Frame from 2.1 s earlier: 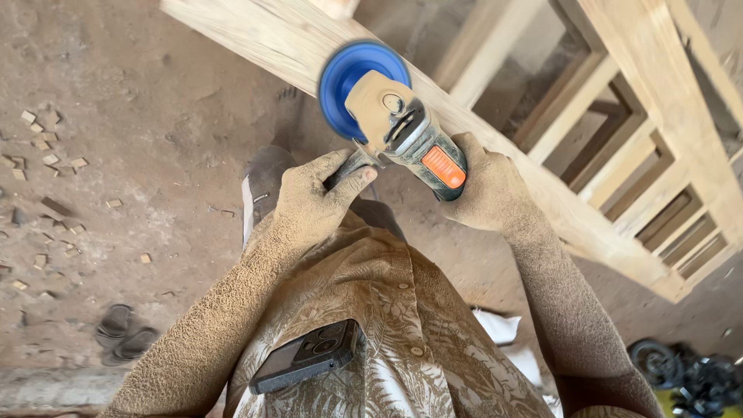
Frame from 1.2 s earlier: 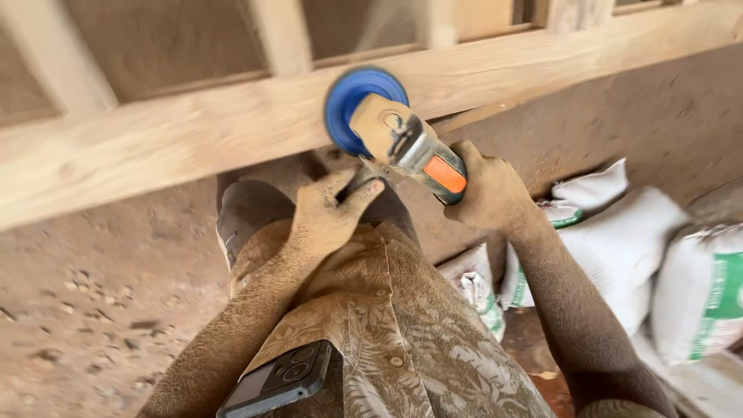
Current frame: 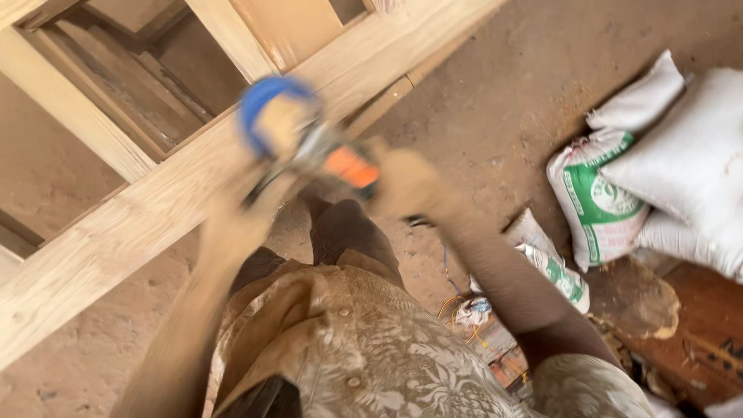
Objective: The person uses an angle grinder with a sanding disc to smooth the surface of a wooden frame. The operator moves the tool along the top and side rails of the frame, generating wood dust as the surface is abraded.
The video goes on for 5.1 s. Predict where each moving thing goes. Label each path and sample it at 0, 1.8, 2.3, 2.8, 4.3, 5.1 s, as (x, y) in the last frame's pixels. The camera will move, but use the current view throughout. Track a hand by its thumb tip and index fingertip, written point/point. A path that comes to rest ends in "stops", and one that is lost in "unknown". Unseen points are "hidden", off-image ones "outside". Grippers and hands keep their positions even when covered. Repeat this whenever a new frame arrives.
angle grinder with blue sanding disc: (311, 145) outside (469, 25) outside outside outside
right hand: (369, 204)/(371, 147) outside (480, 106)/(494, 54) (319, 10)/outside outside outside

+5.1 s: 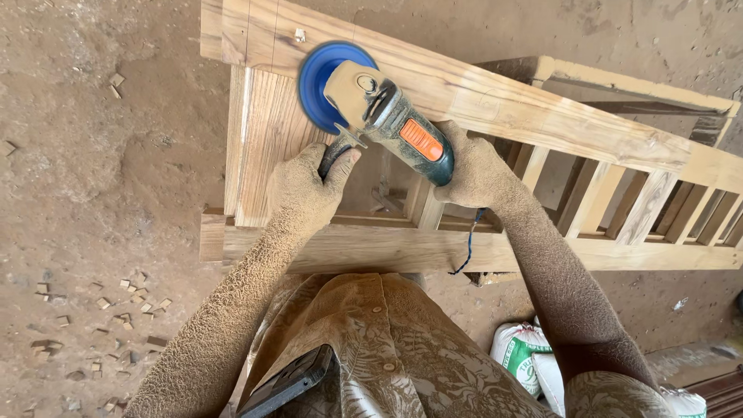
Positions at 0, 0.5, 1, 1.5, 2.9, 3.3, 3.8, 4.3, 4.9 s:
angle grinder with blue sanding disc: (381, 111) (448, 114) (348, 77) (343, 72) (327, 39) (426, 73) (287, 185) (314, 178) (366, 5)
left hand: (359, 152)/(335, 170) (413, 147)/(382, 145) (311, 128)/(294, 144) (312, 123)/(294, 140) (292, 85)/(281, 112) (394, 103)/(372, 118) (278, 241)/(268, 231) (318, 238)/(312, 226) (339, 67)/(340, 82)
right hand: (440, 194)/(442, 123) (465, 205)/(485, 140) (421, 168)/(413, 98) (416, 162)/(410, 94) (408, 136)/(399, 68) (443, 166)/(461, 101) (385, 215)/(368, 173) (418, 185)/(375, 144) (445, 64)/outside

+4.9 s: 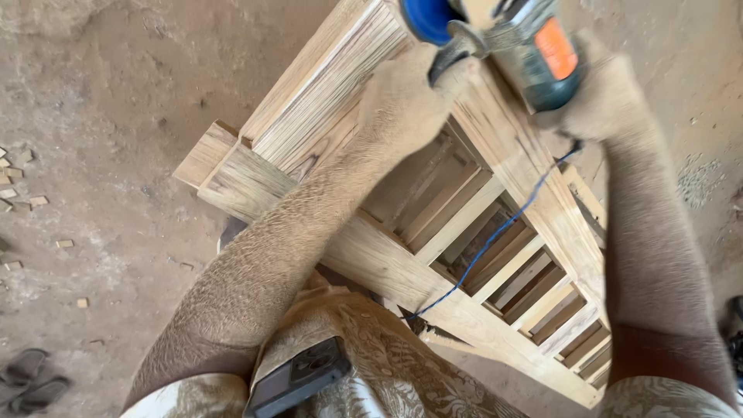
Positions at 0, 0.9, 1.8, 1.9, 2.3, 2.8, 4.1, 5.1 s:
angle grinder with blue sanding disc: (517, 26) (421, 138) (340, 213) (328, 241) (448, 155) (561, 97) (499, 117) (565, 267)
left hand: (476, 60)/(452, 77) (399, 199)/(391, 197) (326, 273)/(311, 243) (326, 297)/(317, 274) (427, 217)/(418, 201) (529, 132)/(494, 144) (455, 141)/(440, 138) (567, 280)/(551, 265)
right hand: (534, 122)/(556, 50) (504, 194)/(496, 139) (431, 254)/(412, 204) (414, 257)/(404, 218) (518, 211)/(515, 155) (561, 177)/(584, 117) (508, 200)/(536, 142) (530, 323)/(552, 302)

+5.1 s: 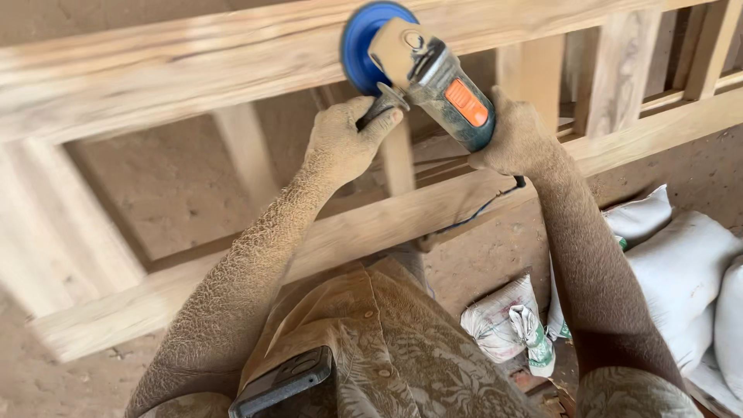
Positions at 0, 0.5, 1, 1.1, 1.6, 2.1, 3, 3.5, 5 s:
angle grinder with blue sanding disc: (430, 75) (621, 59) (404, 61) (312, 69) outside outside (400, 36) (576, 13) (474, 50)
left hand: (403, 112)/(392, 106) (607, 58)/(566, 63) (368, 90)/(348, 89) (264, 110)/(254, 104) outside outside (367, 78)/(360, 80) (554, 21)/(534, 32) (455, 81)/(445, 71)
right hand: (477, 159)/(490, 108) (594, 148)/(613, 107) (427, 163)/(464, 91) (368, 174)/(381, 114) (70, 195)/(14, 116) (155, 149)/(122, 73) (445, 138)/(464, 83) (567, 116)/(590, 73) (500, 144)/(513, 95)

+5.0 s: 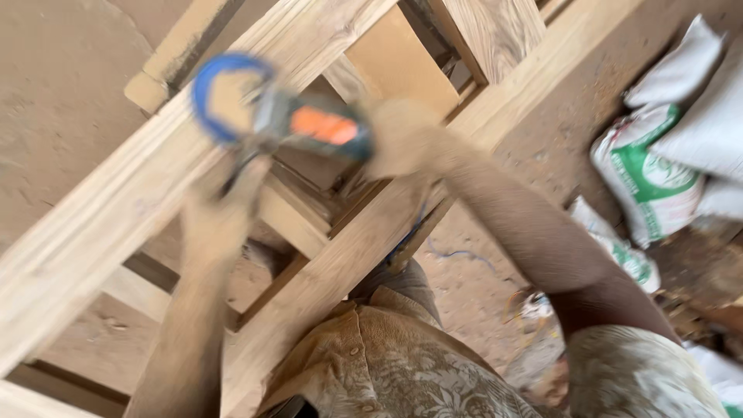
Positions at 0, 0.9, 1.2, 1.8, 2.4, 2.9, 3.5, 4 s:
angle grinder with blue sanding disc: (276, 114) outside (328, 84) outside outside outside outside outside
left hand: (261, 166)/(262, 149) outside (306, 128)/(293, 123) outside/(6, 399) outside outside outside outside
right hand: (373, 172)/(361, 116) (517, 68)/(512, 24) (404, 165)/(399, 106) (155, 358)/(107, 295) outside/(120, 415) (103, 415)/(55, 410) (26, 331)/outside (56, 411)/(8, 403)

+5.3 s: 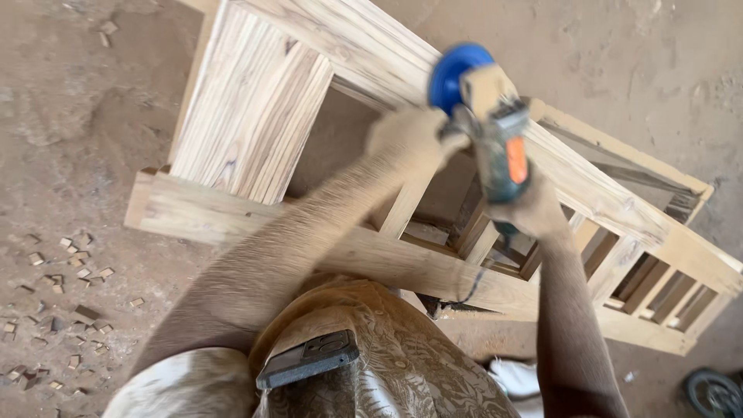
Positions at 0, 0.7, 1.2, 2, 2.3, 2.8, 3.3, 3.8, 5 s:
angle grinder with blue sanding disc: (497, 125) (282, 255) (352, 232) (343, 164) (418, 62) (291, 12) (352, 7) (450, 103) (629, 241)
left hand: (465, 138)/(437, 142) (278, 304)/(265, 281) (333, 284)/(324, 264) (318, 218)/(311, 200) (380, 116)/(375, 117) (251, 65)/(252, 57) (305, 49)/(305, 39) (416, 130)/(404, 120) (621, 226)/(605, 210)
right hand: (486, 209)/(503, 163) (382, 282)/(359, 241) (422, 273)/(409, 231) (417, 215)/(409, 164) (475, 143)/(480, 81) (386, 118)/(383, 52) (420, 119)/(431, 53) (464, 201)/(482, 153) (578, 282)/(588, 270)

